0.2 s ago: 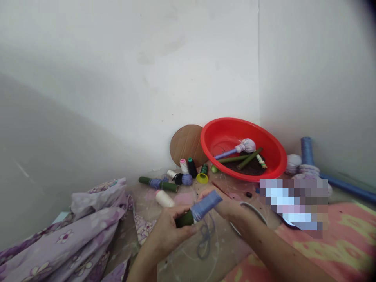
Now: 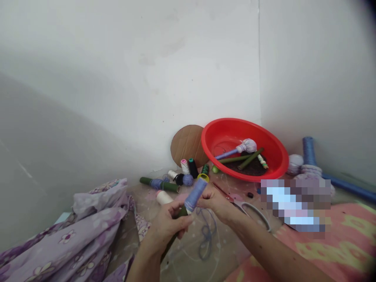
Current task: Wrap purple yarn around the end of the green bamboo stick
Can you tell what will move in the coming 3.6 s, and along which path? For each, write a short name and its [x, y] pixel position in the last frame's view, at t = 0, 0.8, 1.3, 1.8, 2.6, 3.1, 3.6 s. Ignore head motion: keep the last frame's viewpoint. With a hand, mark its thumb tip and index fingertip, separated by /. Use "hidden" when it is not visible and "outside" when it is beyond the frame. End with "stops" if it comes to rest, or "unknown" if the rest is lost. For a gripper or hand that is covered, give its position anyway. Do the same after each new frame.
long green bamboo stick with purple-wrapped end: [179, 219] [173, 219] [172, 215] [168, 225] [159, 241] [177, 236] [178, 220]
purple yarn strand: [196, 208] [187, 206] [186, 207] [186, 209] [191, 216] [198, 218] [195, 209]
left hand: [193, 217]/[193, 208] [182, 205]/[182, 202] [184, 208]/[183, 203] unknown
right hand: [194, 203]/[195, 207] [191, 207]/[191, 214] [191, 209]/[187, 214] [191, 210]/[189, 214] [189, 212]/[191, 213] [198, 215]/[198, 217] [195, 205]/[196, 209]

